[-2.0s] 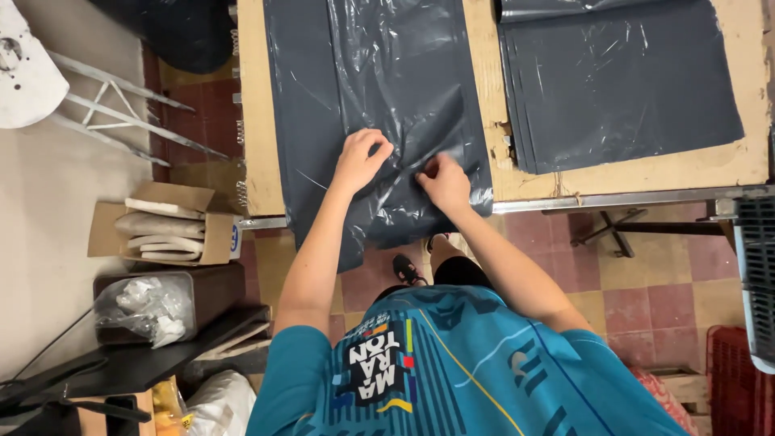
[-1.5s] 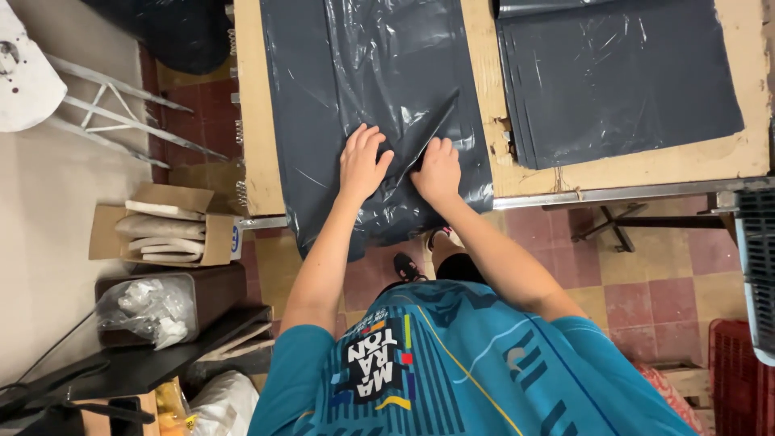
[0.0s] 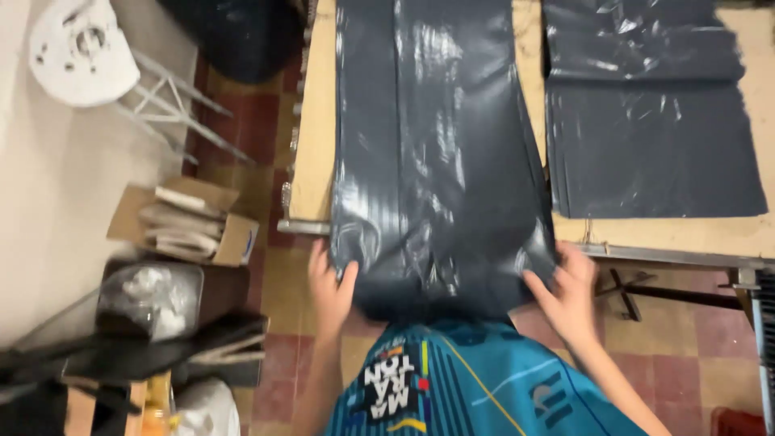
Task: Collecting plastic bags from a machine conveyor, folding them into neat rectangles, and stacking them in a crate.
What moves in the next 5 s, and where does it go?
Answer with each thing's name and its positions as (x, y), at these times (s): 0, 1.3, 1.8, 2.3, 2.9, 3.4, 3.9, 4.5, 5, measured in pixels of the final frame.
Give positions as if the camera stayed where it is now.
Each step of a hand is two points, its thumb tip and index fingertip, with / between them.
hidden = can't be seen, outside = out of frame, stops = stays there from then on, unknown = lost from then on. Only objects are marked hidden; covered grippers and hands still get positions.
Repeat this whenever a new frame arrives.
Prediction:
black plastic bag bundle: (434, 151) (430, 105) (437, 111) (428, 144) (428, 146) (431, 141) (436, 173) (425, 162) (418, 161)
black plastic bag bundle: (648, 103) (648, 103) (648, 103) (648, 103) (648, 103) (648, 103) (648, 103) (648, 103) (611, 123)
left hand: (352, 258)/(343, 246) (371, 60)/(351, 33) (342, 37)/(381, 56) (353, 112)/(337, 94) (385, 127)/(365, 98) (388, 185)/(373, 150) (386, 125)/(400, 163) (416, 159)/(411, 140) (579, 168)/(561, 174)
right hand: (523, 271)/(530, 262) (475, 33)/outside (486, 52)/(487, 46) (483, 172)/(485, 157) (471, 124)/(491, 97) (465, 137)/(482, 105) (457, 220)/(454, 228) (652, 173)/(662, 169) (720, 162)/(749, 170)

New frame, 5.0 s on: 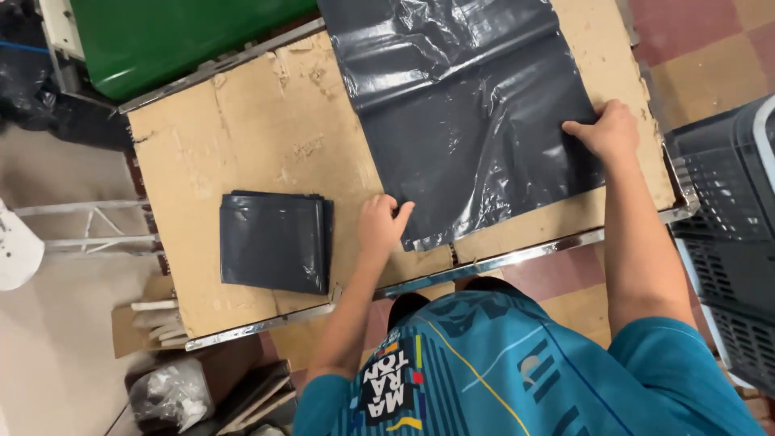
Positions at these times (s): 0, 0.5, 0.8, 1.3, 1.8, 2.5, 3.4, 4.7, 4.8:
black plastic bag bundle: (466, 103) (476, 109) (473, 108) (468, 104) (460, 115) (471, 146) (457, 100) (471, 157) (471, 157)
left hand: (408, 202)/(394, 214) (404, 192)/(397, 202) (402, 191)/(401, 199) (411, 204)/(404, 184) (412, 243)/(417, 229) (339, 144)/(353, 127) (411, 74)/(434, 77) (450, 159)/(426, 127) (478, 156)/(462, 119)
right hand: (564, 125)/(597, 123) (573, 125)/(599, 114) (575, 127)/(605, 110) (559, 149)/(592, 135) (586, 110)/(620, 71) (626, 75)/(635, 66) (485, 4)/outside (479, 144)/(492, 109) (440, 149)/(444, 112)

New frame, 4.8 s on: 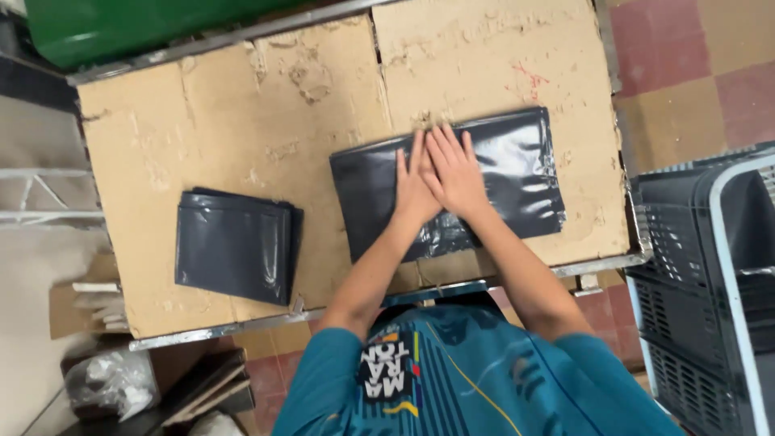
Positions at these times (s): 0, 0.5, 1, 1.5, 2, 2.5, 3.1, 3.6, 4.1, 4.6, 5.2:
black plastic bag bundle: (448, 188) (454, 179) (481, 192) (483, 190) (268, 253) (197, 257) (210, 250) (257, 262) (716, 270) (726, 229) (774, 253)
left hand: (455, 183)/(444, 144) (399, 262)/(394, 263) (399, 166)/(411, 183) (433, 180)/(417, 169) (229, 270)/(211, 272) (174, 241)/(156, 243) (205, 219)/(173, 211) (235, 208)/(215, 190) (518, 301)/(522, 294) (480, 245)/(476, 235) (291, 156)/(290, 156)
right hand: (419, 172)/(426, 136) (432, 266)/(425, 224) (511, 240)/(504, 237) (512, 225)/(515, 223) (339, 225)/(345, 209) (273, 239)/(275, 211) (234, 315)/(216, 264) (285, 271)/(294, 212) (711, 290)/(724, 272) (718, 246)/(715, 244) (631, 163)/(630, 160)

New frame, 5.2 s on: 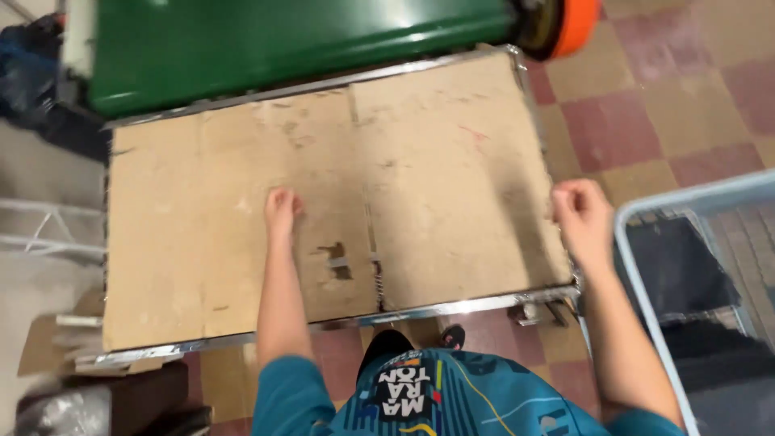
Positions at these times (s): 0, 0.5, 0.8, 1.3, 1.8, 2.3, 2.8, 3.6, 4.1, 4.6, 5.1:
black plastic bag bundle: hidden outside (191, 44) (147, 178) (100, 400) (164, 224) (188, 209) (212, 204) (207, 223) (206, 255) (199, 255)
black plastic bag bundle: hidden outside (373, 13) (395, 132) (429, 187) stops
left hand: (292, 189)/(291, 190) (198, 104)/(227, 115) (179, 114)/(203, 119) (145, 277)/(156, 276) outside (80, 227)/(63, 204) (146, 300)/(144, 309) (230, 211)/(221, 189) (127, 196)/(176, 187) (151, 250)/(141, 230) (217, 277)/(198, 252)
right hand: (561, 195)/(562, 193) (388, 64)/(380, 87) (401, 43)/(406, 74) (427, 228)/(428, 233) (397, 392)/(399, 381) (286, 230)/(293, 226) (303, 244)/(317, 243) (258, 132)/(250, 96) (247, 175)/(242, 173) (287, 270)/(276, 263) (193, 280)/(199, 241)

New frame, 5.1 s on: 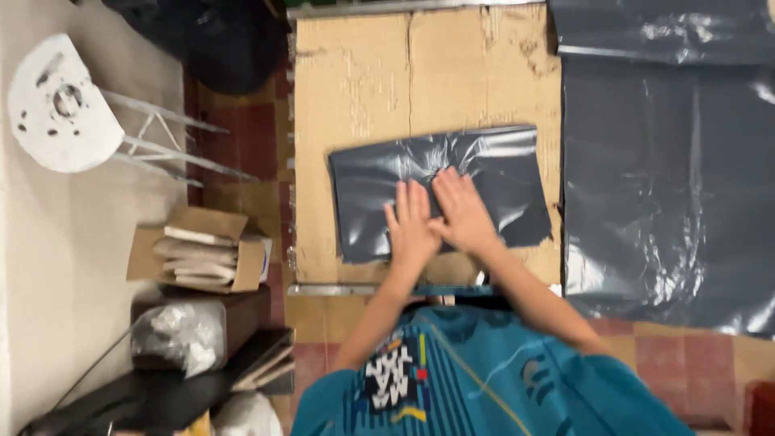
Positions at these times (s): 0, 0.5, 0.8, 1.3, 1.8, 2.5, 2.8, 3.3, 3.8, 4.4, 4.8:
black plastic bag bundle: (438, 194) (437, 194) (439, 197) (439, 216) (437, 196) stops
black plastic bag bundle: (668, 157) (668, 157) (668, 157) (668, 157) (668, 157) (638, 180) (662, 190) (653, 192) (597, 162) (607, 162) (626, 202)
left hand: (436, 220)/(419, 189) (431, 181)/(411, 143) (392, 252)/(364, 211) (398, 194)/(414, 225) (386, 198)/(376, 201) (578, 289)/(625, 275) (655, 316)/(695, 310) (691, 262)/(683, 242) (565, 79)/(541, 77) (623, 89)/(636, 98) (527, 118)/(566, 133)
right hand: (425, 222)/(436, 177) (437, 176)/(451, 134) (466, 196)/(481, 158) (468, 267)/(465, 271) (515, 251)/(510, 247) (663, 313)/(654, 305) (704, 329)/(711, 297) outside (731, 112)/(753, 113) (736, 43)/(746, 38) outside

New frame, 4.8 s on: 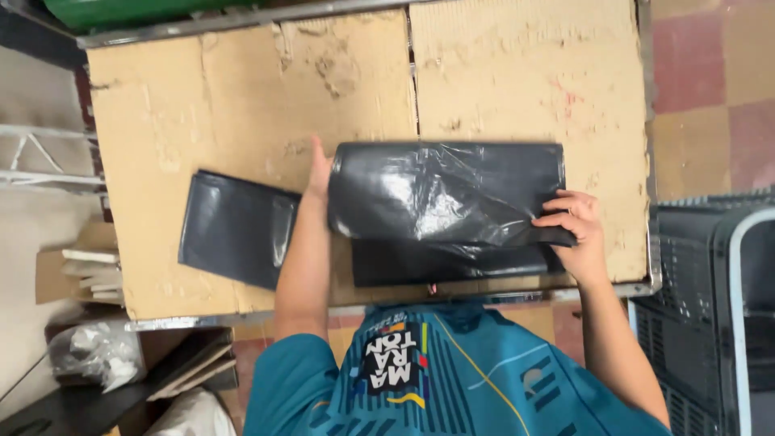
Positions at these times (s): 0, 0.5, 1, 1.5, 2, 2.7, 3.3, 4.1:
black plastic bag bundle: (451, 208) (456, 227) (466, 244) (502, 227) (470, 257) (253, 224) (296, 285) outside
left hand: (316, 140)/(358, 153) (385, 243)/(365, 224) (463, 313)/(448, 309) (458, 212)/(439, 206) (423, 286)/(409, 279) (195, 212)/(173, 214) (279, 259)/(274, 260) (614, 301)/(618, 295)
right hand: (537, 226)/(535, 221) (523, 283)/(526, 250) (443, 316)/(439, 299) (527, 268)/(518, 272) (501, 260)/(506, 256) (289, 227)/(303, 206) (318, 285)/(328, 235) outside

